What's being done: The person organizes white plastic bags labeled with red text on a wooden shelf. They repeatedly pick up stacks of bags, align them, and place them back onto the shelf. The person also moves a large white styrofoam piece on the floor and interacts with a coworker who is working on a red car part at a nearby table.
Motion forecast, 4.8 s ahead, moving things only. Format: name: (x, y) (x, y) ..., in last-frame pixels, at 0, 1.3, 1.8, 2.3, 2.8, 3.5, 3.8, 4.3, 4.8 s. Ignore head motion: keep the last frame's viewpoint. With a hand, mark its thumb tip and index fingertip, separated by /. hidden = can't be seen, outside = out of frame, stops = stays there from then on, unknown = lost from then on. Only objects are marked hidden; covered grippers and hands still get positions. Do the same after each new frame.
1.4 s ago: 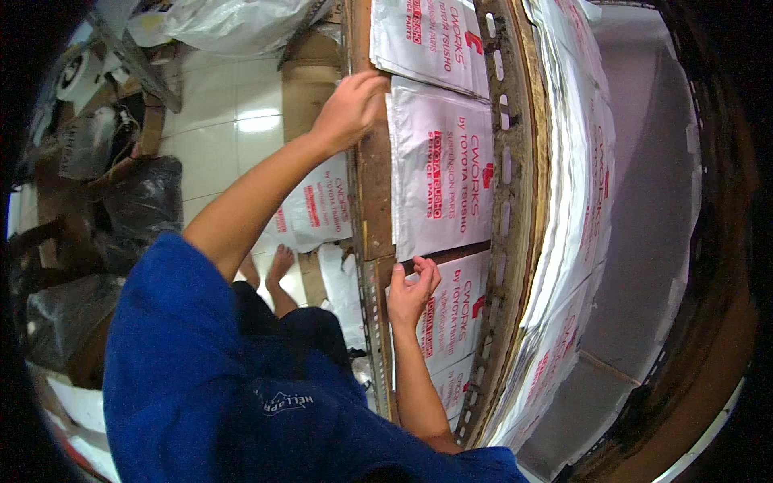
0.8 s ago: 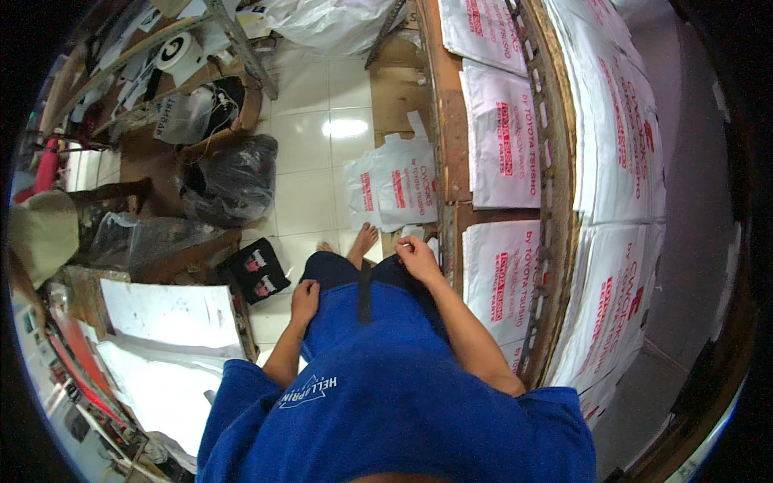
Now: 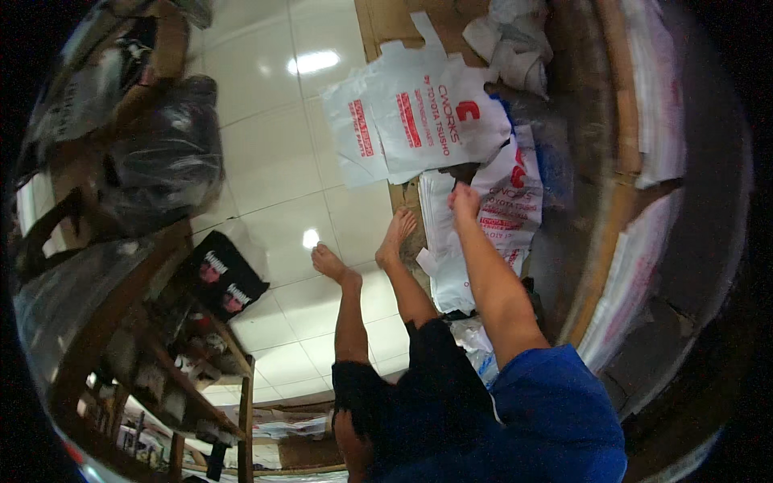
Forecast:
loose stack of white plastic bags with red print: (411, 115) (402, 119) (428, 116) (447, 109) (443, 100) (436, 101) stops
right hand: (455, 180)/(452, 185) (442, 128)/(446, 127) (485, 105)/(503, 104) (494, 124)/(518, 127) (427, 132)/(441, 119) (367, 301)/(366, 286) (429, 235)/(428, 221) (408, 325)/(406, 299) (454, 351)/(459, 330)

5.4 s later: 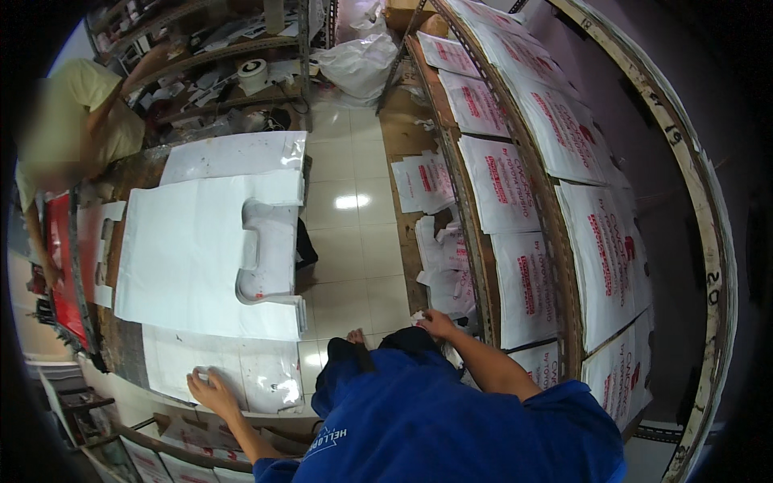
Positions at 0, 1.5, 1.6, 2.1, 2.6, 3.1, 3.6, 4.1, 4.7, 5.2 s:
left hand: (206, 372)/(193, 369) (222, 361)/(206, 354) (222, 361)/(207, 354) (226, 362)/(211, 355) (220, 357)/(207, 350) (219, 356)/(206, 350) (217, 361)/(205, 355) stops
right hand: (419, 322)/(424, 316) (428, 368)/(431, 360) (428, 361)/(431, 355) (426, 399)/(431, 394) (567, 386)/(580, 371) (578, 305)/(597, 283) unknown

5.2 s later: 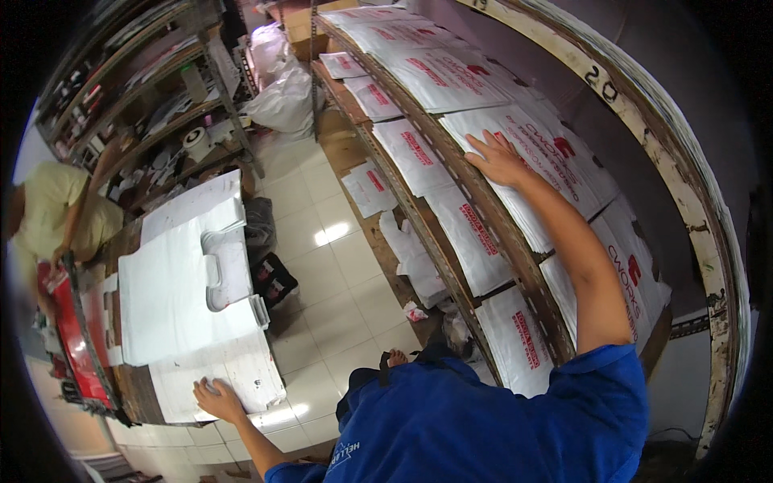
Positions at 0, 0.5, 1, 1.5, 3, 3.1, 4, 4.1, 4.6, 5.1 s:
left hand: (212, 384)/(204, 382) (219, 382)/(208, 379) (220, 382)/(208, 380) (192, 367)/(185, 371) (176, 344)/(171, 353) (177, 348)/(171, 356) (230, 379)/(216, 376) (230, 378)/(216, 376) (232, 379)/(217, 375) (216, 349)/(206, 343)

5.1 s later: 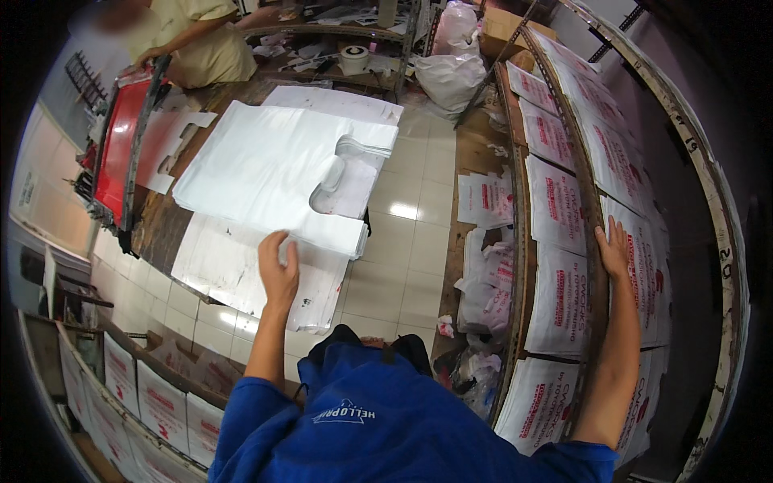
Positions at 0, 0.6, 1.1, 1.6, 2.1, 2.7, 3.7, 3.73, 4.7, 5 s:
left hand: (292, 246)/(286, 234) (329, 180)/(325, 173) (315, 166)/(315, 165) (314, 163)/(316, 164) (331, 181)/(317, 161) (300, 168)/(302, 167) (304, 166)/(305, 174) (304, 166)/(304, 173) (315, 174)/(309, 178) (318, 173)/(310, 177)

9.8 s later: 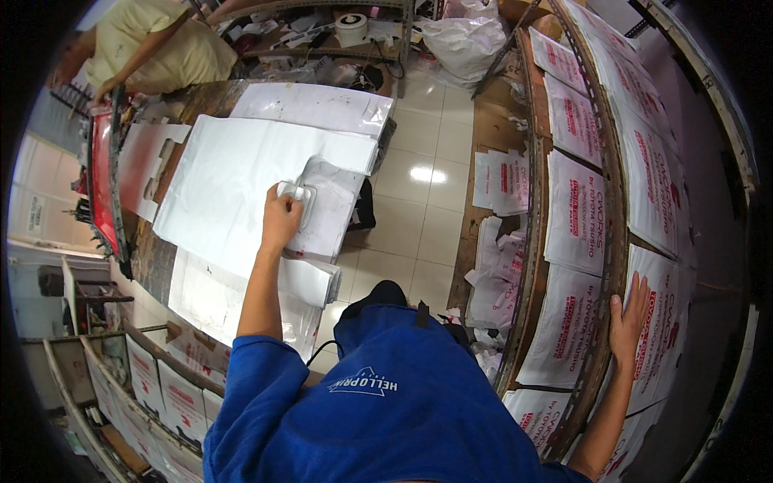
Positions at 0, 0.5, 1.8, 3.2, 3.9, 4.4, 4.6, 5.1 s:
left hand: (296, 201)/(293, 205) (297, 202)/(280, 188) (300, 197)/(292, 206) (283, 199)/(282, 194) (304, 211)/(300, 204) (297, 205)/(295, 202) stops

